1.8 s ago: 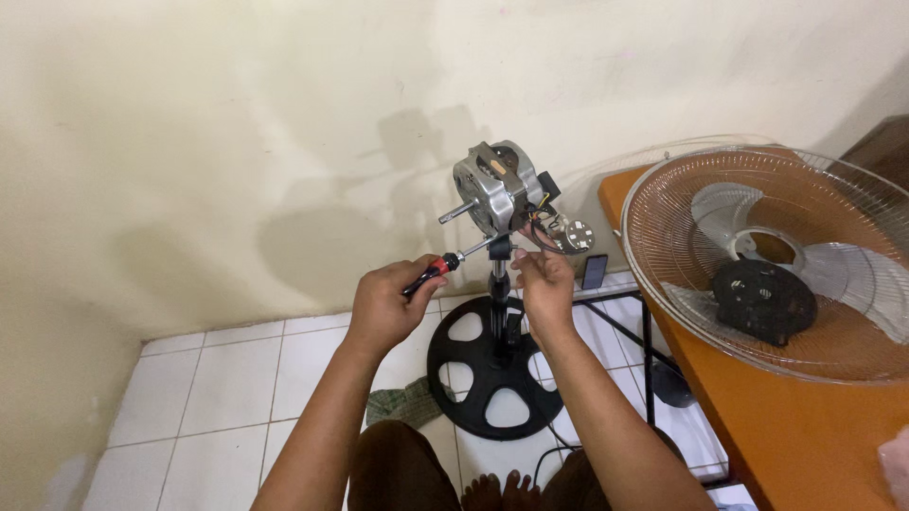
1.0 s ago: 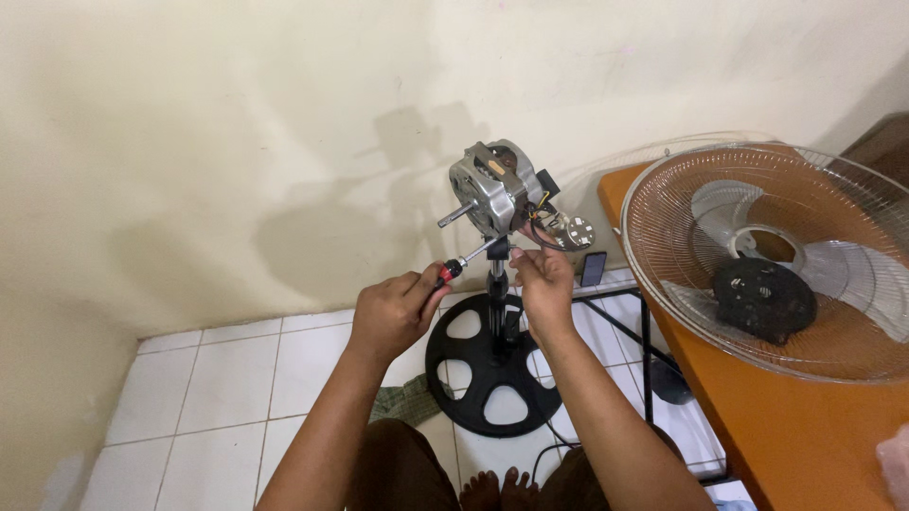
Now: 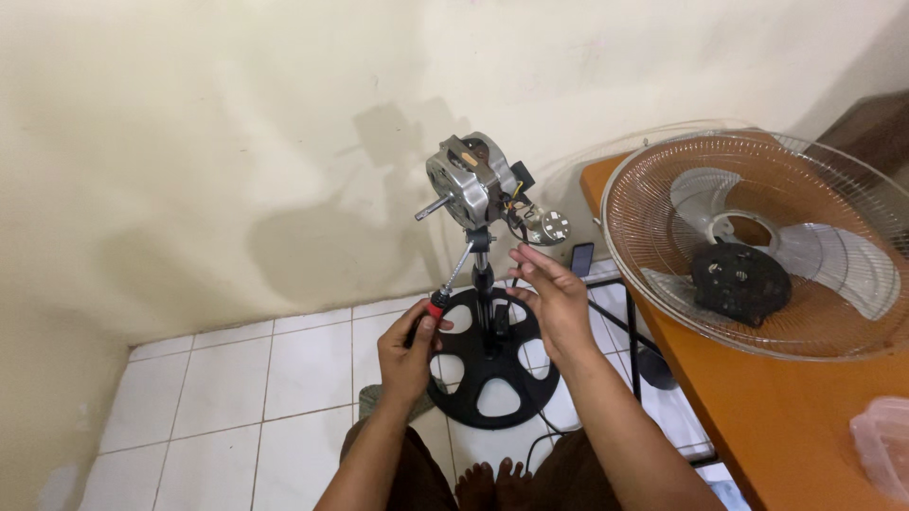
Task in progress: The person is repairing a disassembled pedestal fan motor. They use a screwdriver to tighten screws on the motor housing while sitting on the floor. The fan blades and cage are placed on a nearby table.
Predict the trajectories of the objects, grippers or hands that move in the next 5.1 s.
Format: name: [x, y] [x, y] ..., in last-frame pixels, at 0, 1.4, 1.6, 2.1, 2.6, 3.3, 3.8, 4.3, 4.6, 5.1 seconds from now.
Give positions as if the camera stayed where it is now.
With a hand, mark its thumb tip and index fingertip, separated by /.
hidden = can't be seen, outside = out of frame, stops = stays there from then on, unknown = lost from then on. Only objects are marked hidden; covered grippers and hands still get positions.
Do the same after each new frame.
red and black screwdriver: [442, 295] [767, 398] [793, 408] [808, 415] [811, 414] [786, 406] [779, 407] [781, 410] [777, 410] [770, 410]
left hand: [431, 316]/[433, 298] [756, 407]/[757, 394] [780, 417]/[782, 404] [793, 424]/[794, 408] [797, 422]/[798, 408] [773, 415]/[777, 399] [769, 417]/[769, 401] [772, 419]/[773, 404] [768, 420]/[770, 404] [793, 433]/[789, 410]
right hand: [527, 269]/[521, 248] outside outside outside [902, 443]/[896, 437] [861, 451]/[842, 446] [832, 457]/[829, 459] [838, 455]/[832, 447] [869, 449]/[844, 426] [870, 425]/[868, 419]

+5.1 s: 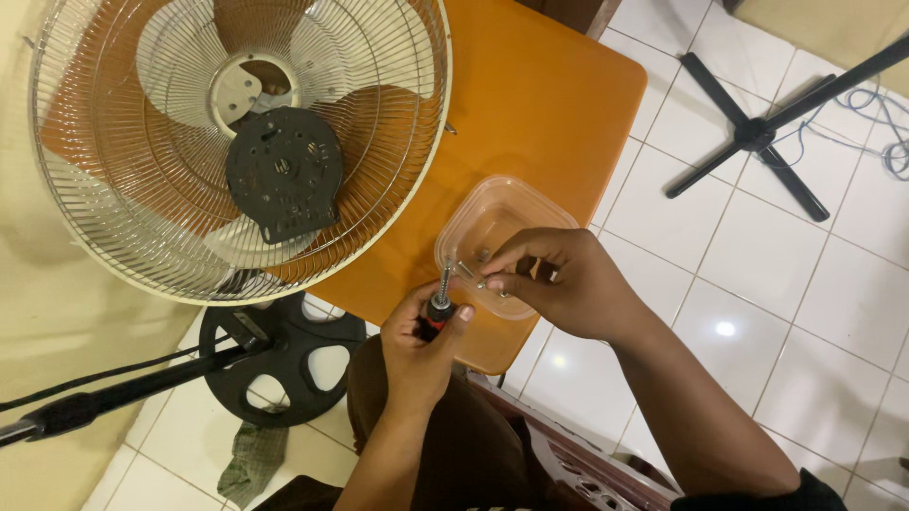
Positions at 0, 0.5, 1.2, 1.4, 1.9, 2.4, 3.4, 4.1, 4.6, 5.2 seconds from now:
red and black screwdriver: [440, 307] [439, 300] [435, 297] [434, 298] [427, 300] [371, 345] outside outside outside outside
long metal bolt: [470, 274] [473, 288] [477, 285] [477, 285] [471, 284] [426, 325] outside outside outside outside
small metal nut: hidden hidden hidden hidden [496, 263] [474, 282] [154, 459] hidden hidden hidden
left hand: [468, 312]/[454, 288] [470, 298]/[468, 289] [467, 297]/[466, 289] [468, 296]/[466, 289] [463, 299]/[463, 294] [418, 344]/[416, 336] outside outside outside outside
right hand: [492, 282]/[490, 275] [489, 284]/[483, 278] [508, 277]/[496, 274] [506, 275]/[504, 274] [509, 269]/[510, 262] [488, 285]/[469, 275] [169, 457]/[154, 449] outside outside outside

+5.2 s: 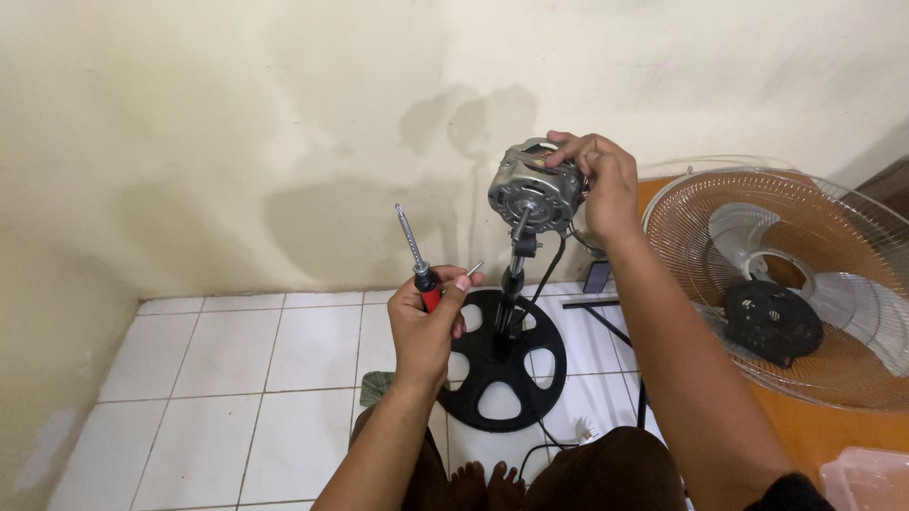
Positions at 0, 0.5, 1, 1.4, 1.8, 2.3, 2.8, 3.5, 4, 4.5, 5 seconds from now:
red and black screwdriver: [423, 275] [427, 283] [413, 301] [417, 305] [422, 307] [424, 310] [425, 309] [423, 312] [424, 316] [435, 312] [474, 328]
long metal bolt: [474, 270] [473, 280] [460, 296] [464, 301] [467, 304] [468, 307] [469, 308] [466, 311] [467, 314] [481, 311] [520, 332]
left hand: [463, 280]/[464, 278] [463, 287]/[463, 287] [450, 305]/[450, 305] [453, 310]/[454, 310] [456, 312]/[458, 313] [458, 316]/[458, 317] [459, 315]/[459, 316] [456, 318]/[456, 319] [457, 321]/[457, 322] [469, 320]/[471, 320] [509, 339]/[509, 336]
right hand: [595, 153]/[581, 171] [501, 193]/[553, 139] [550, 208]/[529, 154] [523, 231]/[526, 163] [543, 227]/[562, 163] [574, 217]/[572, 158] [583, 235]/[632, 173] [581, 221]/[626, 189] [584, 199]/[627, 178] [653, 231]/[636, 251] [558, 373]/[545, 365]

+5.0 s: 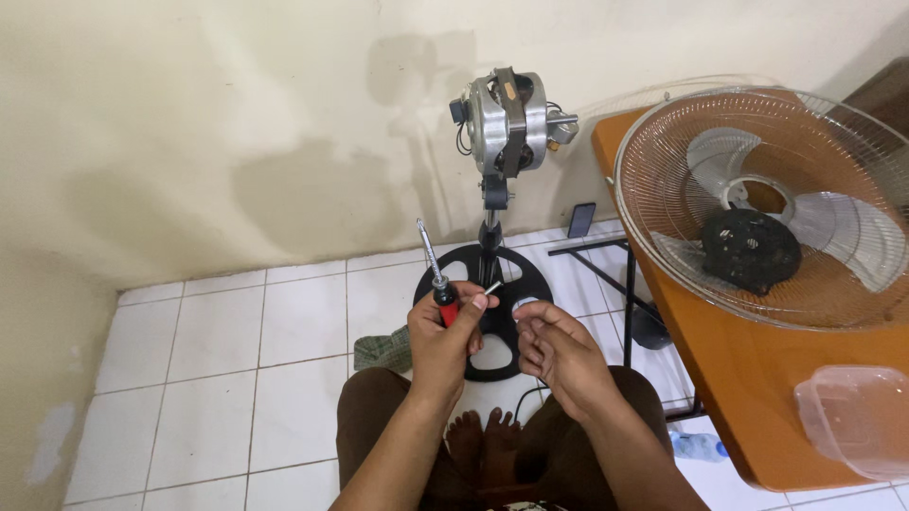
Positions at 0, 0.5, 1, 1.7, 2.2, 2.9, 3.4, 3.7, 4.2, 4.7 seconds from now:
red and black screwdriver: [443, 290] [458, 292] [477, 300] [515, 329] [525, 324] [456, 297] [441, 298] stops
long metal bolt: [491, 288] [512, 295] [529, 306] hidden hidden hidden [536, 173] [526, 172] [520, 174] hidden
left hand: [480, 297]/[481, 294] [498, 301]/[501, 296] [515, 312]/[518, 308] [540, 329]/[537, 314] [543, 320]/[539, 297] [498, 296]/[493, 284] [481, 294]/[478, 283] [480, 292]/[477, 283] stops
right hand: [536, 324]/[521, 318] [577, 287]/[519, 272] [531, 313]/[524, 300] [571, 288]/[558, 291] [565, 299]/[547, 297] [546, 242]/[542, 231] [542, 180]/[541, 171] [534, 175]/[535, 166] [525, 179]/[527, 171] [524, 180]/[524, 171]

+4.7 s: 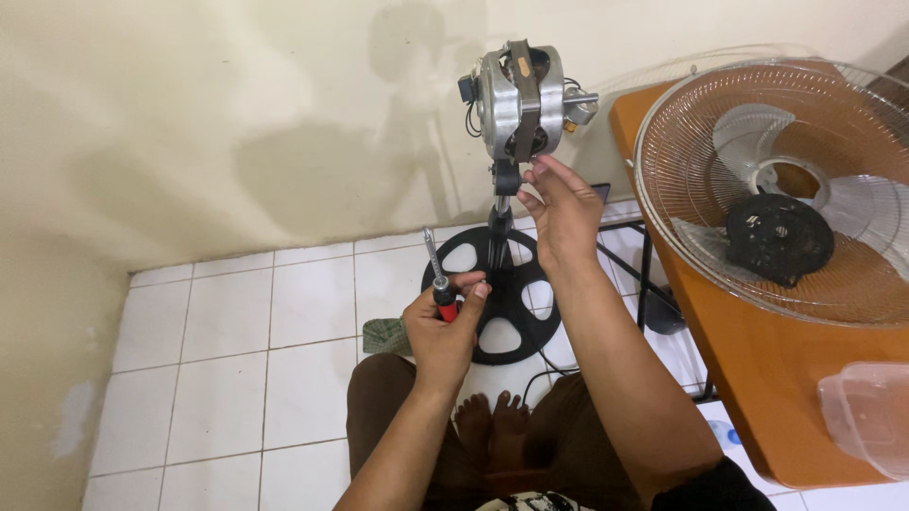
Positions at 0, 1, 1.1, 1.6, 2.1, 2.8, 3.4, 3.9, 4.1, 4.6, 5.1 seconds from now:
red and black screwdriver: [443, 291] [432, 283] [433, 270] [444, 187] [455, 171] [460, 175] [473, 182] [471, 184] [471, 184] [463, 176] [463, 173]
left hand: [485, 286]/[483, 279] [470, 277]/[471, 268] [471, 264]/[472, 255] [482, 179]/[481, 169] [492, 165]/[489, 161] [496, 165]/[492, 163] [498, 178]/[496, 164] [499, 181]/[498, 163] [500, 180]/[497, 162] [498, 168]/[496, 162] [496, 165]/[495, 161]
right hand: [538, 169]/[538, 158] [521, 166]/[526, 160] [521, 164]/[525, 162] [519, 159]/[522, 160] [516, 162]/[524, 160] [518, 162]/[525, 162] stops

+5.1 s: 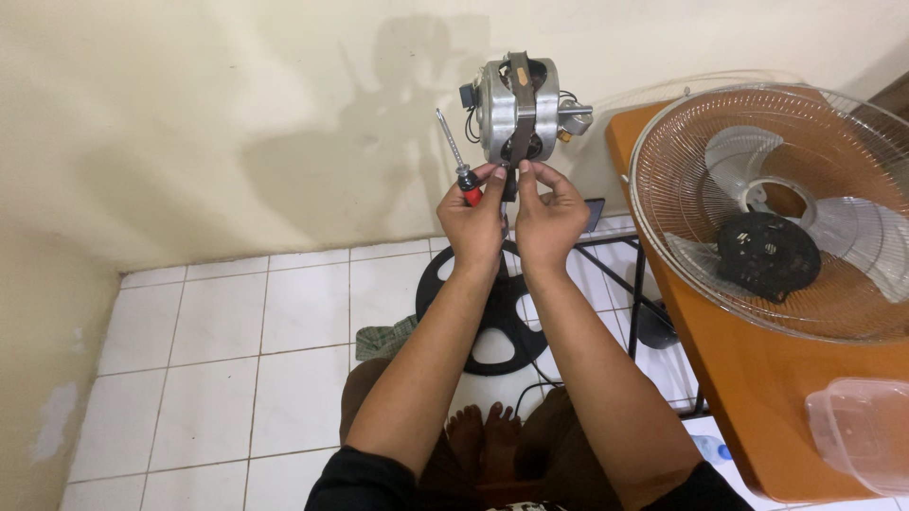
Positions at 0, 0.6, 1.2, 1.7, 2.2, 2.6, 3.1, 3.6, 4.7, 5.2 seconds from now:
red and black screwdriver: [466, 177] [474, 177] [512, 198] [538, 205] [541, 210] [543, 211] [517, 207] [499, 195] [481, 191] [479, 191]
left hand: [499, 171]/[498, 167] [508, 170]/[506, 169] [532, 194]/[533, 184] [549, 218]/[538, 178] [556, 223]/[528, 161] [555, 227]/[533, 169] [535, 211]/[526, 178] [526, 195]/[524, 178] [517, 176]/[512, 177] [516, 175]/[509, 175]
right hand: [525, 164]/[528, 165] [533, 162]/[534, 163] [549, 152]/[537, 157] [563, 146]/[551, 162] [566, 142]/[548, 147] [567, 144]/[551, 153] [557, 155]/[544, 157] [552, 158]/[539, 160] [544, 164]/[533, 168] [539, 166]/[534, 169]

